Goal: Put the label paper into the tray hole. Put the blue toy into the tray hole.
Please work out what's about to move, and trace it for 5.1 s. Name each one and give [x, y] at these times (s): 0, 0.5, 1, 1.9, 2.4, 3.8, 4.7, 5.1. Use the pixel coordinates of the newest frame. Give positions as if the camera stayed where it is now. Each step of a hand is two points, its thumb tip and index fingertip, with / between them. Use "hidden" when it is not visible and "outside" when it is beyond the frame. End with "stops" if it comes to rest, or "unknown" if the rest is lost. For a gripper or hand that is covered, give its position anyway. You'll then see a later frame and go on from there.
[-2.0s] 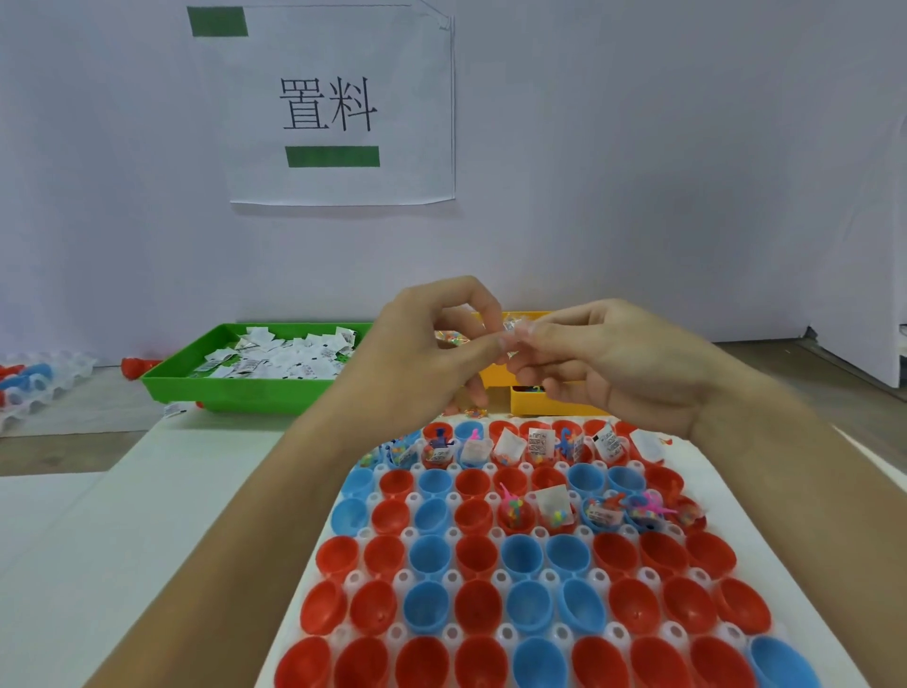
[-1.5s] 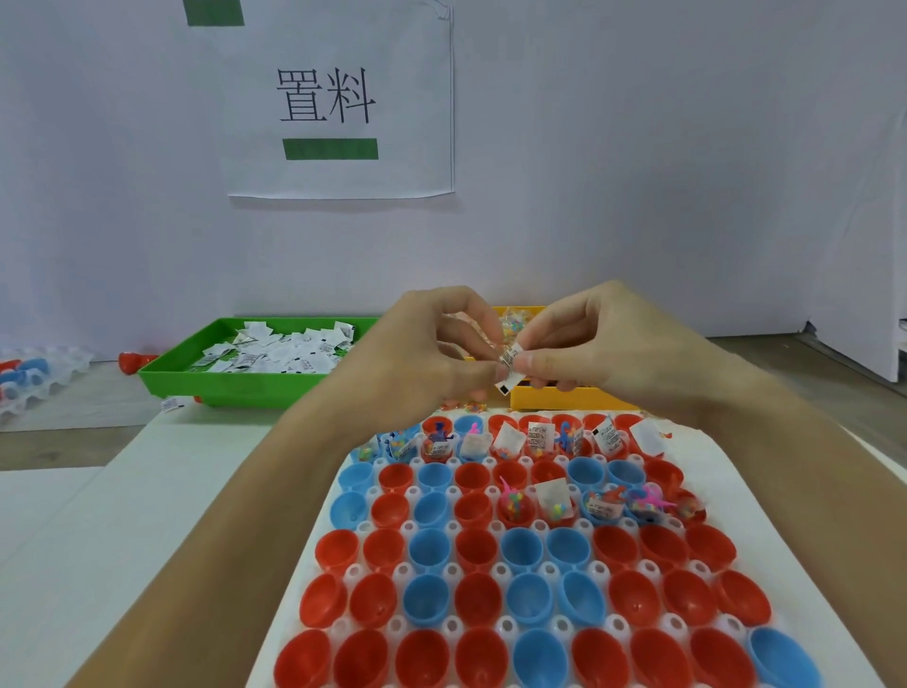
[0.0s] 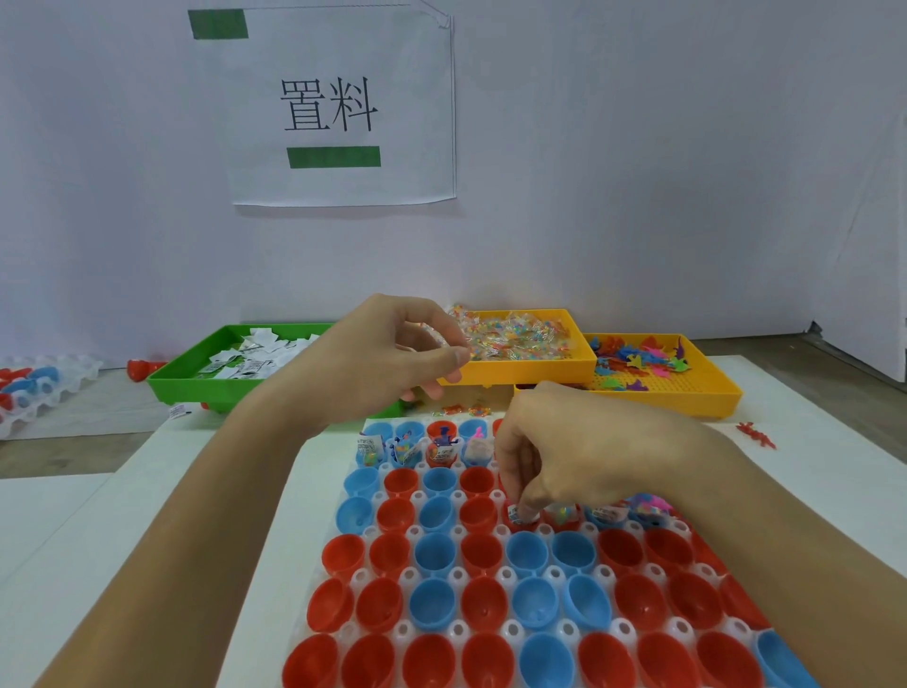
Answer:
small blue toy: hidden hidden hidden [639, 382] [557, 378] [479, 421] [479, 489] [474, 495]
left hand: [470, 347]/[470, 348] [421, 350]/[422, 354] [406, 354]/[411, 362] [412, 345]/[417, 353] [511, 387]/[509, 378] [479, 429]/[478, 417] [486, 499]/[485, 484] [481, 386]/[475, 392]
right hand: [510, 510]/[510, 505] [571, 355]/[567, 369] [626, 362]/[635, 410] [643, 378]/[644, 371] [558, 372]/[556, 363] [540, 324]/[531, 330] [573, 321]/[567, 328] [651, 318]/[636, 321]

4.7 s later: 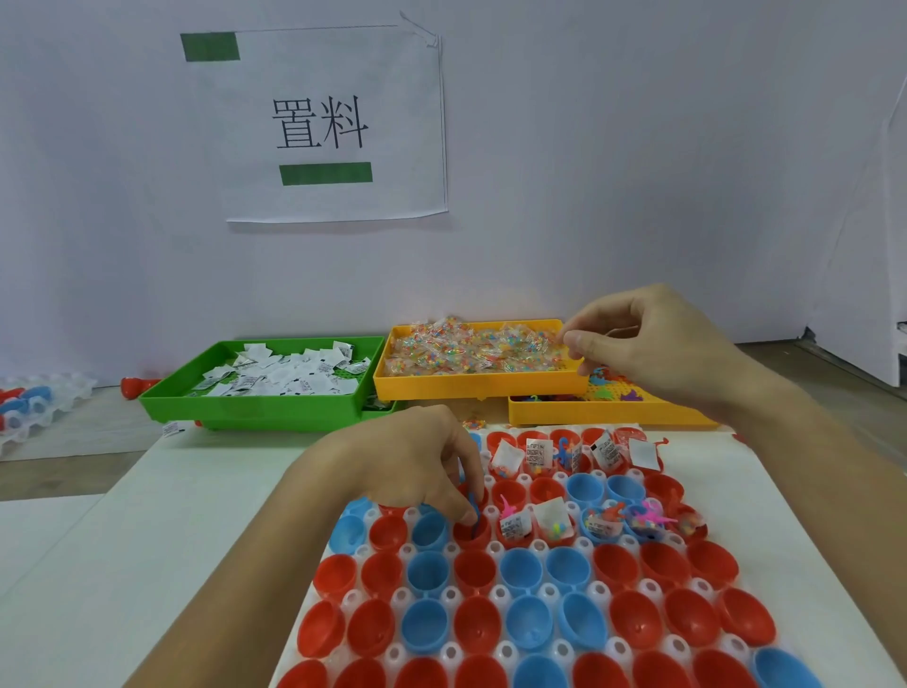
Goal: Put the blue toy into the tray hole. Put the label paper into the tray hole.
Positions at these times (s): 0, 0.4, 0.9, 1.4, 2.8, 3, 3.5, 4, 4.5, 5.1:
white label paper: [643, 454] [643, 454] [643, 454] hidden [674, 425] [651, 393] [678, 406] [695, 423] [710, 433] [700, 437]
left hand: [480, 515]/[479, 500] [473, 400]/[468, 407] [481, 342]/[488, 356] [508, 335]/[499, 346] [669, 423]/[662, 423] [646, 384]/[644, 395] [645, 404]/[657, 388] [642, 437]/[633, 434] [669, 408]/[671, 398] [669, 392]/[688, 379]
right hand: [563, 333]/[558, 340] [642, 328]/[628, 331] [736, 365]/[732, 376] [762, 511]/[772, 492] [658, 431]/[675, 396] [687, 386]/[668, 399] [676, 394]/[670, 391] [695, 404]/[681, 401] [701, 404]/[673, 408] [677, 399]/[666, 412]

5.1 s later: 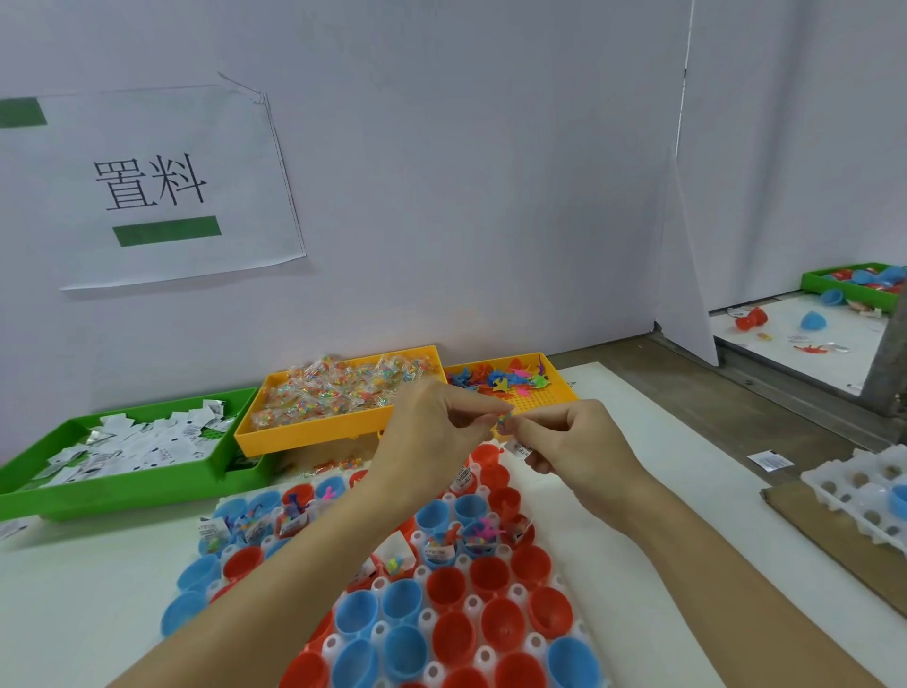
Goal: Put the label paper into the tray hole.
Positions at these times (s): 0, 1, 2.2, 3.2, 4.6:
white label paper: [519, 450] [518, 450] [522, 464] [500, 467] [500, 472]
left hand: [493, 411]/[509, 397] [484, 429]/[488, 424] [497, 458]/[501, 451] [496, 455]/[504, 444] [501, 458]/[505, 425]
right hand: [506, 415]/[495, 430] [521, 430]/[503, 416] [513, 450]/[510, 445] [499, 461]/[490, 451] [543, 419]/[531, 415]

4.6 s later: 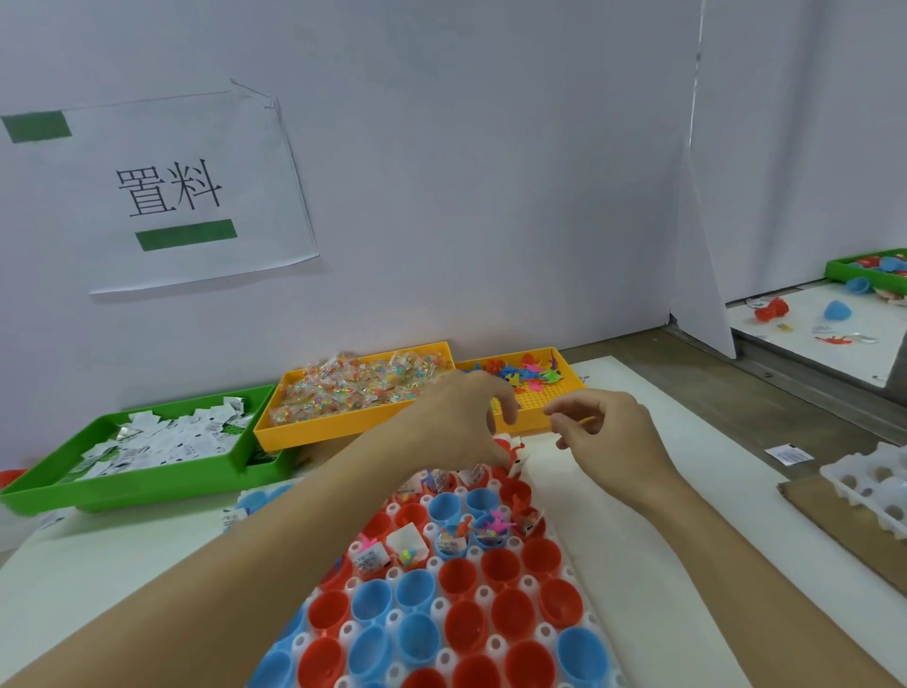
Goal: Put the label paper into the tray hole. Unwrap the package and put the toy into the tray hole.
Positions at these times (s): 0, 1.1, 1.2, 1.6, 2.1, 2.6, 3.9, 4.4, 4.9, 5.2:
small clear packet of colorful pieces: hidden hidden hidden hidden [339, 377] [306, 447] [303, 456] [304, 477] [322, 557] [333, 572]
left hand: [512, 452]/[515, 420] [192, 507]/[218, 512] [199, 504]/[223, 510] [192, 501]/[221, 505] [187, 494]/[217, 496] [201, 488]/[219, 487] [304, 464]/[295, 455] [306, 498]/[300, 475] [247, 458]/[248, 451] [231, 455]/[236, 455]
right hand: [554, 413]/[542, 409] [573, 420]/[547, 414] [560, 401]/[531, 394] [333, 362]/[339, 370] [330, 376]/[342, 370] [310, 457]/[299, 443] [313, 444]/[305, 449] [308, 474]/[304, 464] [330, 526]/[304, 546] [332, 542]/[311, 559]

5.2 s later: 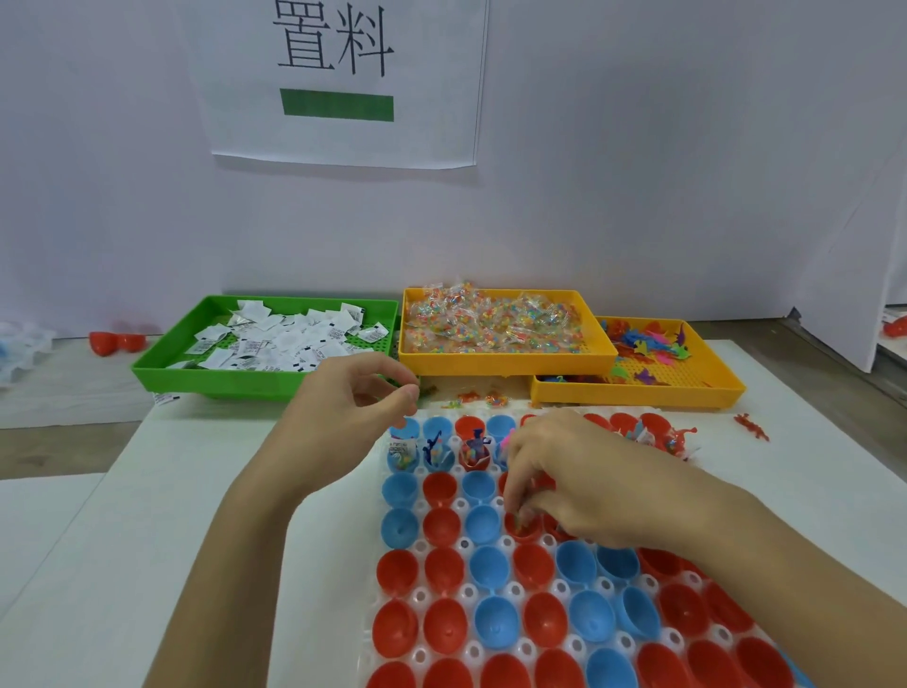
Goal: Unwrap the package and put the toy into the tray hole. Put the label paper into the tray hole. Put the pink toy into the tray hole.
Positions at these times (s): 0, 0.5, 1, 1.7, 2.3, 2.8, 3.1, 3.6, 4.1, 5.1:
white label paper: hidden hidden hidden [361, 334] [508, 389] [518, 494] [514, 512] stops
left hand: [412, 385]/[421, 386] [310, 390]/[323, 391] [314, 381]/[326, 395] [307, 380]/[322, 389] [321, 384]/[335, 387] [321, 386]/[337, 388] [321, 385]/[339, 387] [325, 388]/[343, 387] [339, 385]/[352, 370] [339, 385]/[351, 371]
right hand: [520, 494]/[497, 506] [500, 459]/[477, 466] [364, 340]/[360, 326] [386, 328]/[388, 343] [508, 373]/[495, 372] [509, 472]/[505, 479] [504, 493]/[498, 494] [570, 402]/[552, 400] [678, 348]/[673, 334] [654, 312]/[654, 305]

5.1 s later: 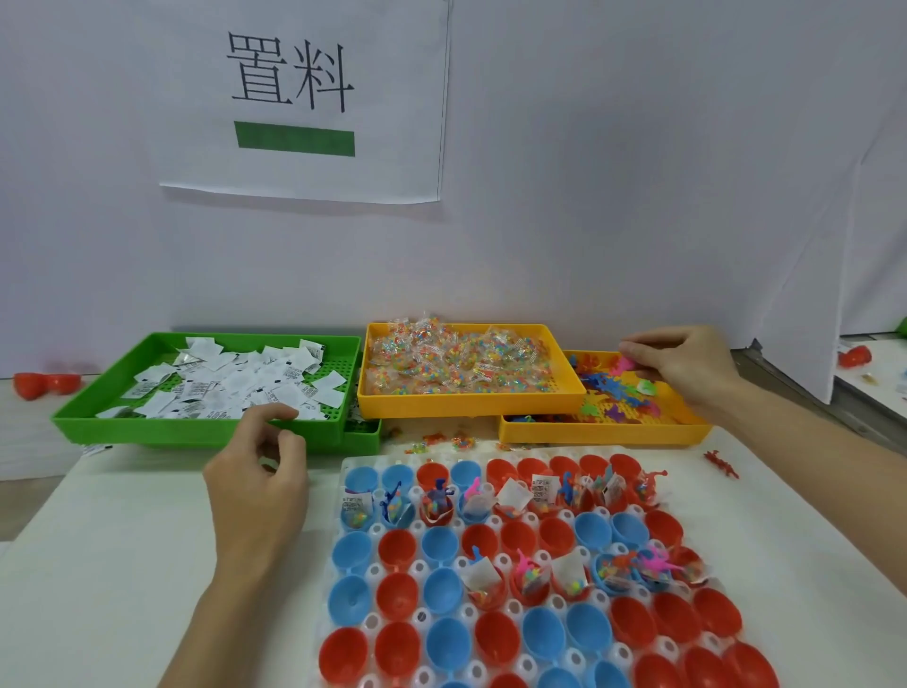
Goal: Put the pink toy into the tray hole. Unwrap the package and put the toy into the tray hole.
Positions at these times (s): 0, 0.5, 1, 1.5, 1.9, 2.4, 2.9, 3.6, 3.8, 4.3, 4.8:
small pink toy: [624, 365] [455, 489] [444, 580] [436, 586] [436, 586] [436, 586] [436, 586] [436, 586] [436, 586] [436, 586] hidden
small clear packet of colorful pieces: hidden hidden hidden hidden [483, 364] [442, 379] [437, 388] [433, 413] [428, 432] [434, 577] [440, 595]
left hand: [289, 434]/[303, 416] [290, 436]/[306, 417] [291, 436]/[305, 417] [290, 436]/[306, 417] [287, 433]/[305, 418] [446, 382]/[441, 375] [428, 382]/[431, 366] [433, 409]/[428, 392] [431, 443]/[412, 406] [359, 386]/[354, 376] [344, 386]/[349, 381]
right hand: [620, 348]/[620, 341] [449, 464]/[439, 444] [416, 550]/[396, 533] [482, 359]/[481, 351] [482, 359]/[483, 362] [448, 377]/[438, 375] [443, 390]/[435, 384] [438, 405]/[428, 392] [433, 431]/[426, 422] [440, 536]/[419, 562] [452, 555]/[422, 592]

